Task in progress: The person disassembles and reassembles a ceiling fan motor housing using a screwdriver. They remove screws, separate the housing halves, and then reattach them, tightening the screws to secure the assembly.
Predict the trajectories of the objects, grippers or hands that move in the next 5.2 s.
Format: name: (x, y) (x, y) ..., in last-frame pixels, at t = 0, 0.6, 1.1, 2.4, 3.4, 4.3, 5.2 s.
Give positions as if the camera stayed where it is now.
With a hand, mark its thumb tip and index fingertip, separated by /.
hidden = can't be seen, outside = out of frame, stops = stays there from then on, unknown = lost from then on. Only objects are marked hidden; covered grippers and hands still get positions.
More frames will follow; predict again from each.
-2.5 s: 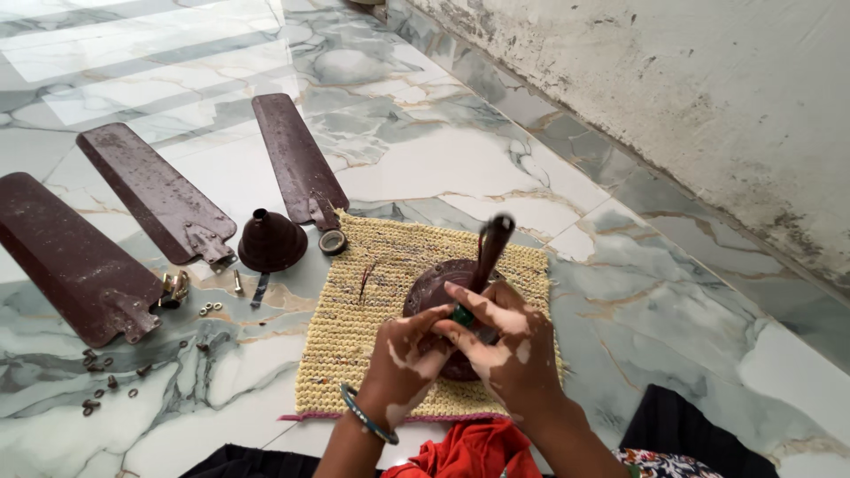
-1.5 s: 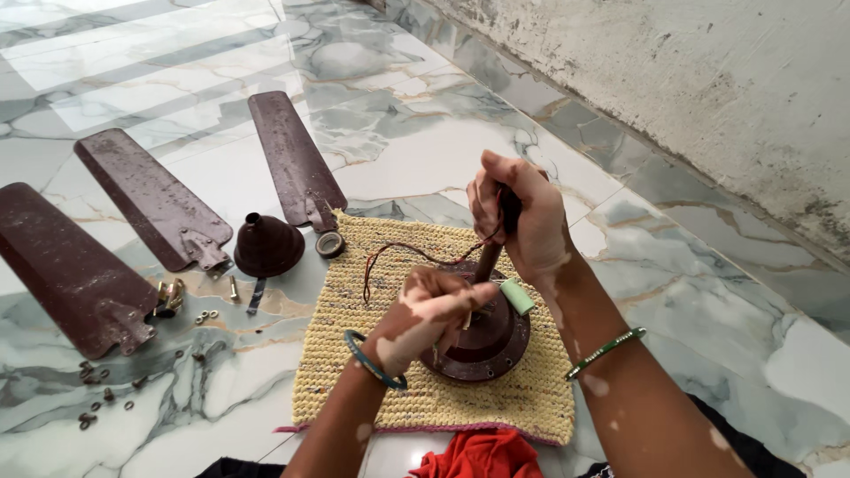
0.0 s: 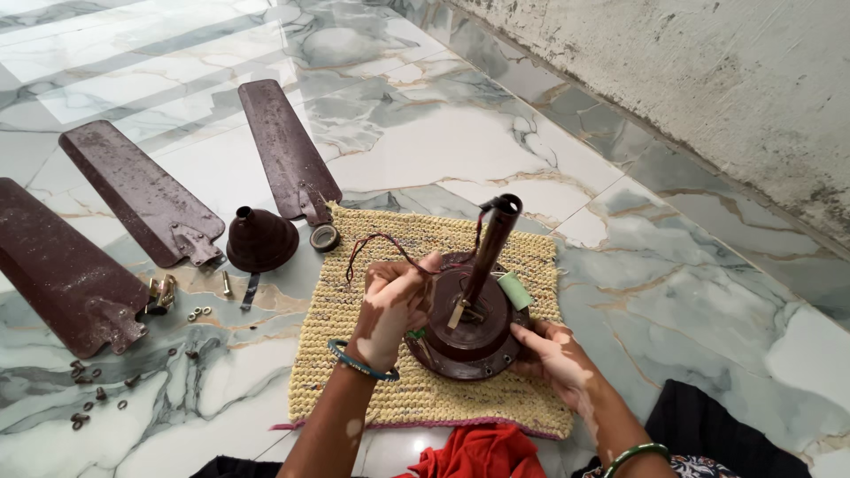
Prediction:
green-handled screwdriver: (417, 335) (404, 333) (393, 331) (415, 317) (401, 320) (439, 327) (463, 324)
left hand: (426, 261)/(413, 296) (415, 253)/(427, 288) (359, 281)/(371, 295) (426, 335)/(437, 306) (422, 336)/(409, 305) (381, 309)/(403, 315) (357, 338)/(405, 336)
right hand: (516, 324)/(510, 324) (516, 329)/(512, 328) (519, 330)/(511, 334) (518, 334)/(511, 338) (520, 339)/(513, 340) (431, 319)/(433, 287) (474, 307)/(503, 285)

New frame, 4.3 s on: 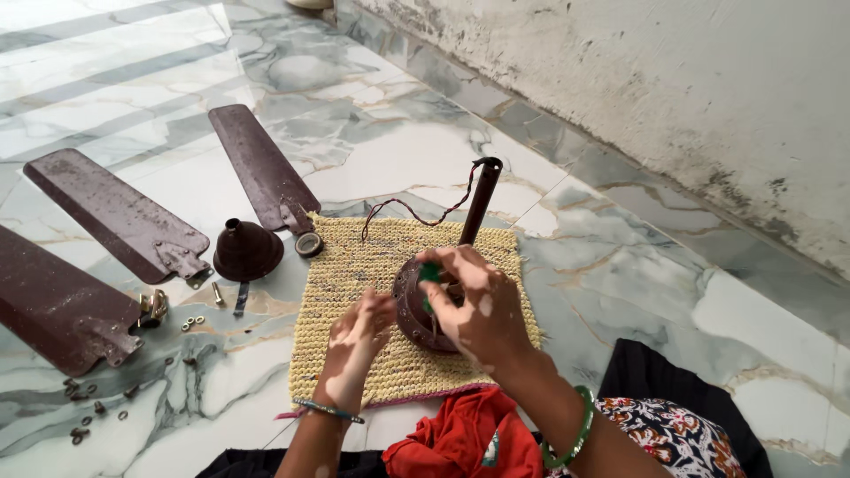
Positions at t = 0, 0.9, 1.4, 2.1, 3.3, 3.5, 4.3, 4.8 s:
maroon fan motor housing with downrod: (445, 299) (445, 299) (438, 296) (436, 294) (436, 290) (435, 290) (445, 289) (429, 286)
green-handled screwdriver: (430, 285) (447, 289) (440, 293) (425, 294) (421, 283) (416, 282) (349, 363) (422, 262)
left hand: (373, 292)/(391, 300) (349, 326)/(390, 324) (352, 324)/(397, 327) (362, 323)/(400, 329) (369, 329)/(398, 326) (369, 330)/(397, 326) (360, 328)/(392, 323) (342, 319)/(380, 308)
right hand: (424, 280)/(424, 254) (455, 274)/(476, 256) (444, 276)/(465, 258) (419, 288)/(423, 247) (400, 287)/(428, 277) (396, 290)/(422, 278) (330, 391)/(325, 374) (421, 256)/(427, 212)

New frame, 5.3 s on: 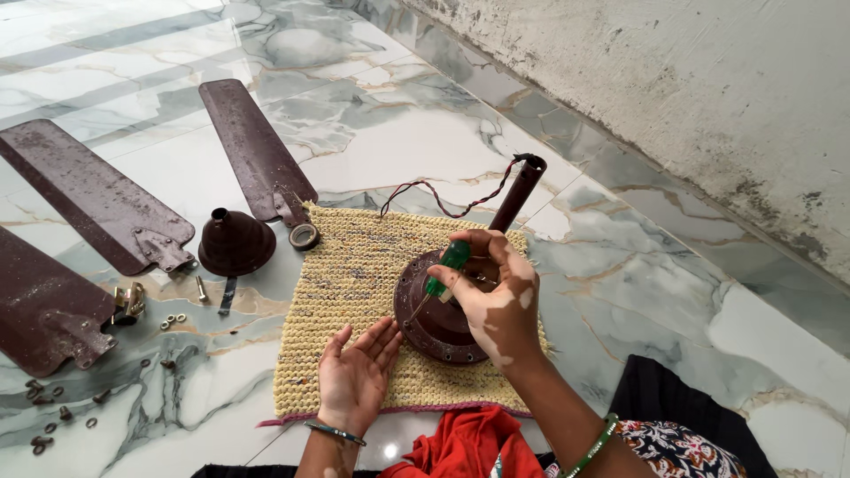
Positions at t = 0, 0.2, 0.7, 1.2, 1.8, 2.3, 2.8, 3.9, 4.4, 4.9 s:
green-handled screwdriver: (437, 284) (435, 284) (434, 284) (431, 282) (417, 278) (421, 284) (418, 275) (408, 276) stops
left hand: (346, 329)/(390, 318) (347, 328)/(392, 318) (348, 328)/(395, 317) (415, 349)/(403, 326) (412, 340)/(401, 320) (412, 343)/(398, 319) (414, 343)/(408, 326) stops
right hand: (437, 272)/(453, 244) (436, 269)/(453, 243) (424, 265)/(463, 253) (421, 262)/(461, 255) (399, 257)/(416, 224) (433, 204)/(437, 266) (415, 204)/(415, 255) (395, 206)/(406, 249) (391, 207)/(410, 253) (389, 209)/(406, 253)

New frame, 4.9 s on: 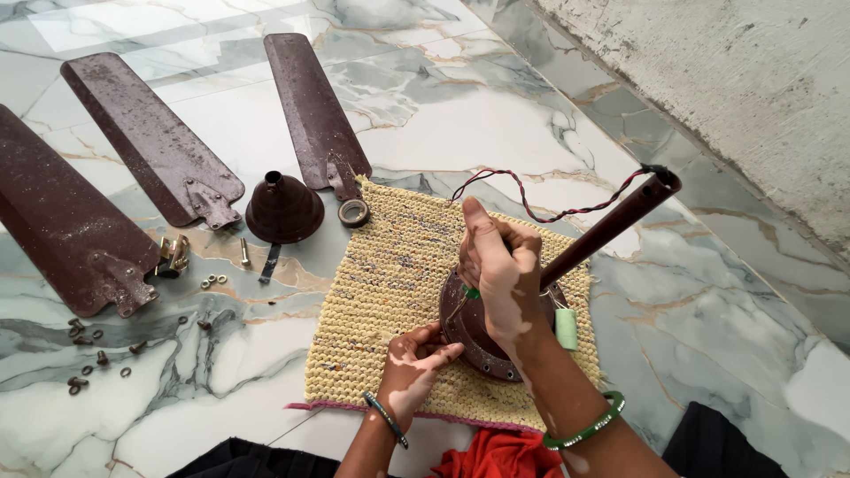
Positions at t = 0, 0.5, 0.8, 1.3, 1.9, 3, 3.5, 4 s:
green-handled screwdriver: (473, 292) (473, 289) (457, 294) (456, 296) (487, 302) (594, 356) (583, 356) (520, 323)
left hand: (459, 349)/(452, 328) (460, 349)/(449, 329) (458, 349)/(448, 336) (460, 349)/(450, 333) (459, 340)/(449, 321) (442, 331)/(434, 313) (435, 326)/(436, 319) (441, 339)/(441, 325)
right hand: (470, 208)/(480, 262) (477, 205)/(482, 259) (447, 219)/(455, 270) (437, 236)/(457, 280) (500, 253)/(504, 284) (648, 291)/(656, 346) (621, 289)/(632, 343) (552, 254)/(551, 300)

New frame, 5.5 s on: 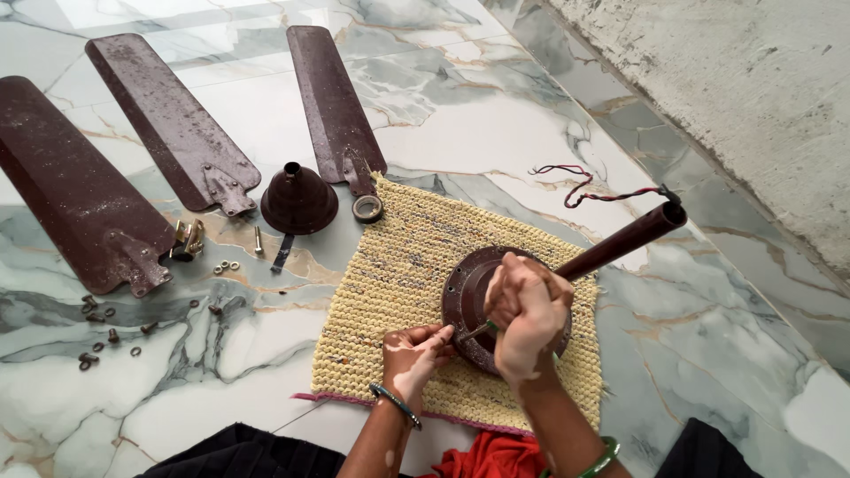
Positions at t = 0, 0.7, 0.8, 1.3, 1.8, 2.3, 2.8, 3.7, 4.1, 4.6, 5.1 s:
green-handled screwdriver: (491, 324) (488, 328) (498, 328) (487, 335) (489, 329) (503, 322) (521, 331) (496, 327) (473, 327) (566, 345) (625, 357)
left hand: (450, 329)/(447, 326) (451, 329)/(450, 329) (450, 329)/(448, 328) (449, 327)/(453, 330) (448, 326)/(449, 333) (450, 328)/(450, 330) (449, 327)/(451, 331) (449, 326)/(449, 329) (450, 326)/(448, 332) (441, 320)/(441, 310) (467, 376)/(460, 351)
right hand: (512, 262)/(516, 302) (511, 271)/(502, 310) (531, 275)/(508, 294) (504, 275)/(485, 319) (511, 285)/(510, 327) (532, 275)/(542, 314) (579, 281)/(548, 315) (519, 275)/(521, 317) (475, 295)/(503, 319) (606, 313)/(606, 347) (680, 320)/(670, 358)

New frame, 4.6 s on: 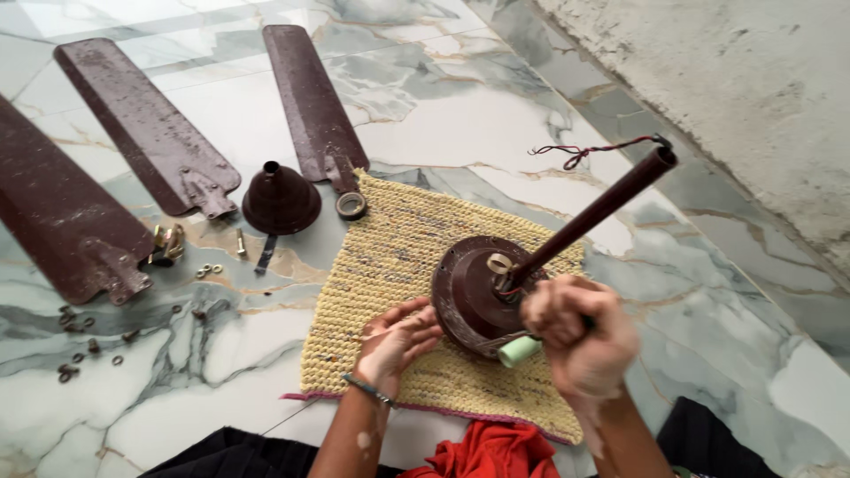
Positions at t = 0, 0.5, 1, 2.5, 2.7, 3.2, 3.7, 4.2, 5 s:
maroon fan motor housing with downrod: (493, 293) (492, 292) (490, 290) (481, 283) stops
green-handled screwdriver: (547, 328) (606, 338) (591, 346) (512, 310) (510, 309) (513, 301) (512, 299) (496, 306) (489, 311)
left hand: (427, 312)/(427, 303) (456, 367)/(448, 343) (421, 336)/(422, 314) (444, 329)/(436, 321) (443, 328)/(436, 320) (442, 326)/(435, 320) (442, 324)/(435, 319) (441, 322)/(435, 318) (439, 318)/(435, 321)
right hand: (585, 294)/(586, 328) (657, 298)/(648, 336) (632, 304)/(628, 341) (556, 254)/(546, 298) (554, 250)/(542, 294) (587, 253)/(564, 264) (584, 250)/(558, 261) (515, 263)/(510, 271) (540, 243)/(521, 295)

